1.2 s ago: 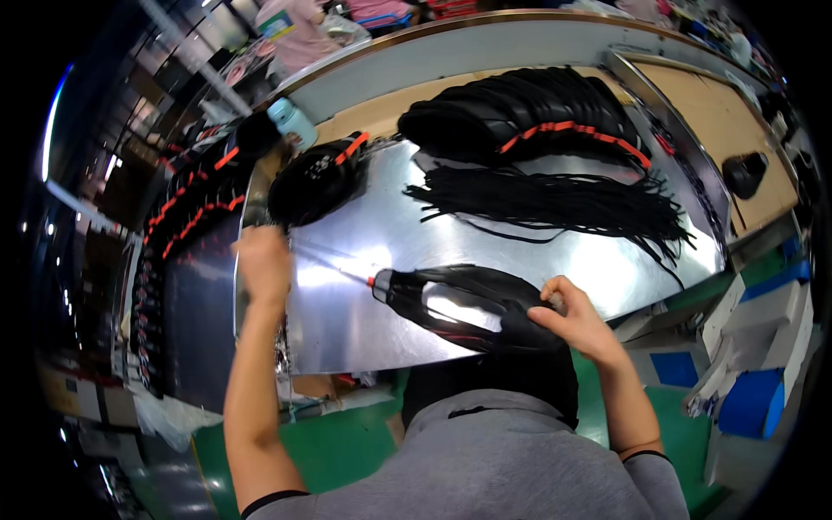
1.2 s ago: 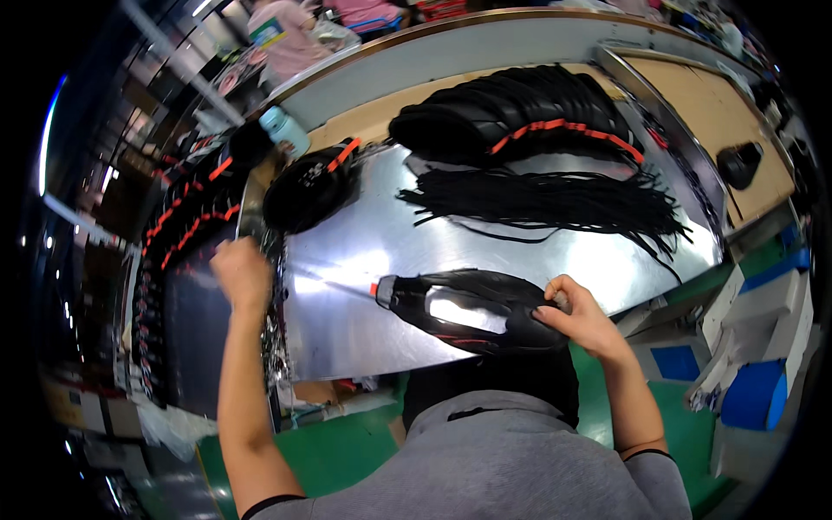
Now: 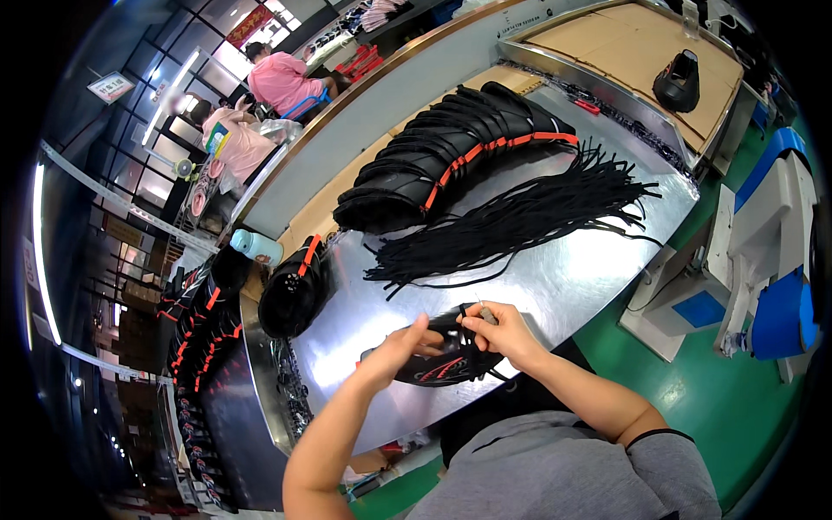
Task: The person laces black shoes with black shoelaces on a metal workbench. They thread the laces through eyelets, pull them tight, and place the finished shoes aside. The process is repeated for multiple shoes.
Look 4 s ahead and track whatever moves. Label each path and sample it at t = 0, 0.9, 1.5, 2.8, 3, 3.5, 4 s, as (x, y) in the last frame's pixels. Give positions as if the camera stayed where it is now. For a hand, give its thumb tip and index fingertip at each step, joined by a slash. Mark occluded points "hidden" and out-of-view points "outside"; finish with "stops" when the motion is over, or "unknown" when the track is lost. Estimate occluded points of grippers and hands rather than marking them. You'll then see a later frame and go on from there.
black shoelace: (473, 351) (466, 361) (460, 357) (377, 356) (358, 375) (460, 355) (459, 372)
left hand: (424, 317)/(436, 339) (447, 354)/(444, 350) (446, 359)/(445, 354) (307, 399)/(317, 383) (265, 425)/(268, 419) (452, 377)/(442, 374) (451, 373)/(441, 371)
right hand: (464, 321)/(460, 324) (464, 355)/(471, 335) (467, 354)/(471, 339) (456, 312)/(459, 306) (456, 311)/(461, 306) (478, 324)/(473, 314) (473, 374)/(477, 367)

